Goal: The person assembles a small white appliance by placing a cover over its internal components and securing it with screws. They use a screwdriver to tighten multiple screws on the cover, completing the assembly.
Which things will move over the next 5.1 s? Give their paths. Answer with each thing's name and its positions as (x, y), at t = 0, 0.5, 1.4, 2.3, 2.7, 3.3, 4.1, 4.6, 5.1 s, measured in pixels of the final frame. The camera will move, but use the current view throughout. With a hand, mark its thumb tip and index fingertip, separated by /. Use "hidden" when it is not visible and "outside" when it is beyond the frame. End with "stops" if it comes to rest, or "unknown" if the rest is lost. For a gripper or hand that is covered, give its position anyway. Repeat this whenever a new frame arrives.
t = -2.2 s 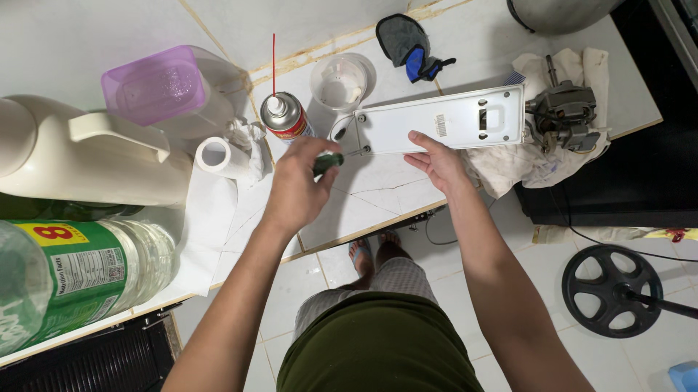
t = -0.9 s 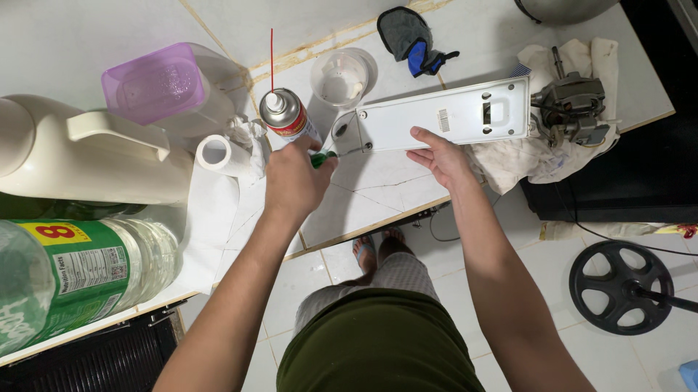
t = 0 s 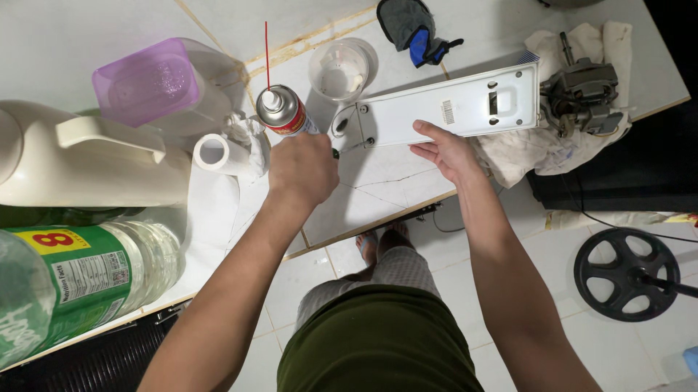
green-handled screwdriver: (335, 155) (336, 152) (336, 156) (331, 154) (331, 147) (337, 145) (496, 162) (528, 167) (633, 165)
left hand: (330, 164)/(319, 161) (336, 155)/(322, 156) (330, 159)/(317, 164) (329, 161)/(319, 157) (334, 146)/(324, 145) (345, 151)/(334, 142) (488, 176)/(483, 154) (520, 186)/(525, 155) (625, 180)/(627, 140)
right hand: (418, 126)/(418, 123) (418, 128)/(418, 124) (416, 129)/(416, 124) (417, 130)/(418, 125) (467, 116)/(479, 108) (488, 117)/(516, 111) (518, 139)/(535, 114) (519, 143)/(540, 115) (510, 144)/(536, 122)

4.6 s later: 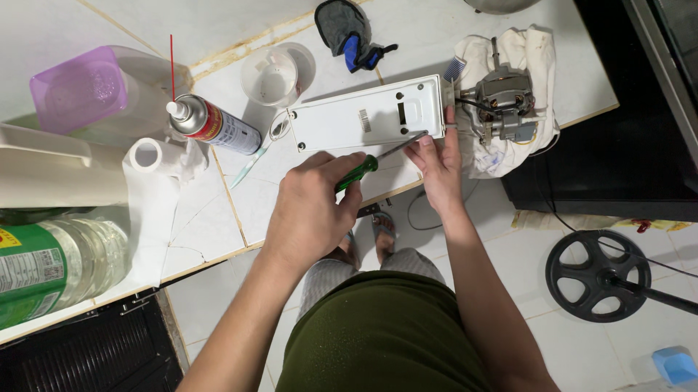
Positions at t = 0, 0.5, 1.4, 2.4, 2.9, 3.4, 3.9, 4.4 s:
green-handled screwdriver: (365, 167) (419, 161) (414, 158) (398, 156) (408, 152) (417, 151) (417, 159) (421, 162)
white appliance housing with cover: (360, 120) (366, 116) (367, 119) (370, 117) (375, 115) (378, 108) (379, 117) (380, 115)
left hand: (358, 185)/(364, 156) (416, 175)/(406, 138) (409, 165)/(389, 157) (397, 171)/(376, 161) (408, 165)/(380, 175) (427, 169)/(383, 168) (404, 181)/(385, 168) (410, 183)/(398, 162)
right hand: (426, 138)/(450, 109) (422, 140)/(451, 115) (420, 138)/(419, 136) (414, 141)/(415, 136) (414, 140)/(415, 141) (415, 142)/(415, 135) stops

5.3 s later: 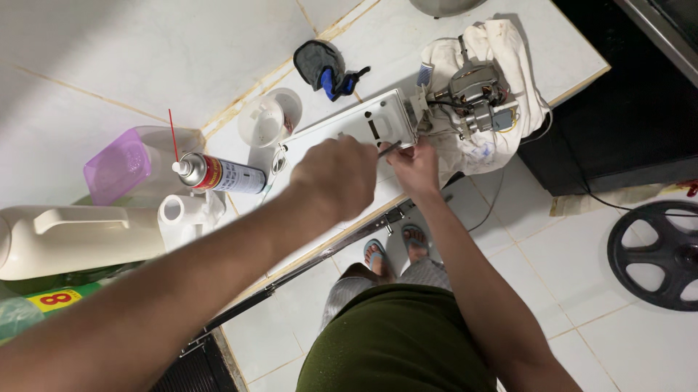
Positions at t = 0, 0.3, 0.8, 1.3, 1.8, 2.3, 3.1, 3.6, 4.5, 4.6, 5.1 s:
green-handled screwdriver: (377, 156) (366, 182) (383, 169) (337, 150) (326, 153) (325, 155) (324, 134) (307, 117) (305, 114) (302, 111) (320, 109)
left hand: (367, 183)/(360, 173) (375, 175)/(377, 173) (376, 180)/(378, 177) (345, 167)/(352, 146) (319, 168)/(329, 149) (323, 168)/(330, 151) (337, 135)/(311, 150) (305, 121)/(294, 85) (307, 125)/(303, 101) (311, 113)/(293, 92) (321, 109)/(309, 105)
right hand: (384, 146)/(392, 145) (386, 145)/(392, 144) (388, 148)/(398, 143) (394, 140)/(396, 139) (389, 125)/(401, 129) (389, 124)/(399, 128) (388, 122)/(391, 130) (390, 125)/(394, 134) (380, 119)/(395, 84) (382, 119)/(396, 84) (384, 115)/(396, 86)

